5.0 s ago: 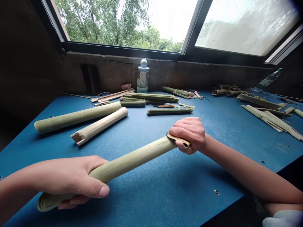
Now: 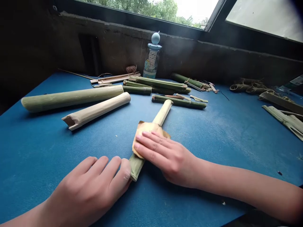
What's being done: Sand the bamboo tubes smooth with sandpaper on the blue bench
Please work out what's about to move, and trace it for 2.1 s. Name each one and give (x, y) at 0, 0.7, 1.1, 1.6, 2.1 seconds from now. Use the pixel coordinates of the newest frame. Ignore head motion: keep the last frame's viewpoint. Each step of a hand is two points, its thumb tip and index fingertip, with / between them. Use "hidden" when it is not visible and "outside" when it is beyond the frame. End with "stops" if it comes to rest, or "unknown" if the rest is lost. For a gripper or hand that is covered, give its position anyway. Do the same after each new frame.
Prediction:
pale green bamboo tube: hidden (146, 132) (149, 126) stops
tan sandpaper piece: (148, 136) (166, 109) (167, 66) (167, 76) (167, 76)
thin dark green bamboo tube: (179, 102) (179, 102) (179, 102) (179, 91) (189, 106)
right hand: (159, 150)/(139, 141) (175, 118)/(162, 117) (176, 70)/(169, 69) (183, 94)/(177, 95) (179, 97)/(176, 95)

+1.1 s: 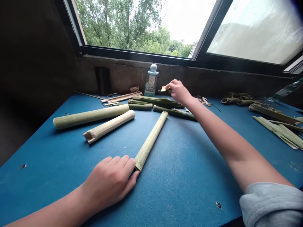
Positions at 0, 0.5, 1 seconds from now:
tan sandpaper piece: (164, 88) (165, 95) (165, 95)
thin dark green bamboo tube: (175, 113) (173, 112) (182, 122)
left hand: (135, 171)/(129, 173) (131, 163)/(126, 157) (137, 177)/(145, 158)
right hand: (172, 92)/(166, 91) (180, 110)/(174, 111) (176, 112)/(173, 110)

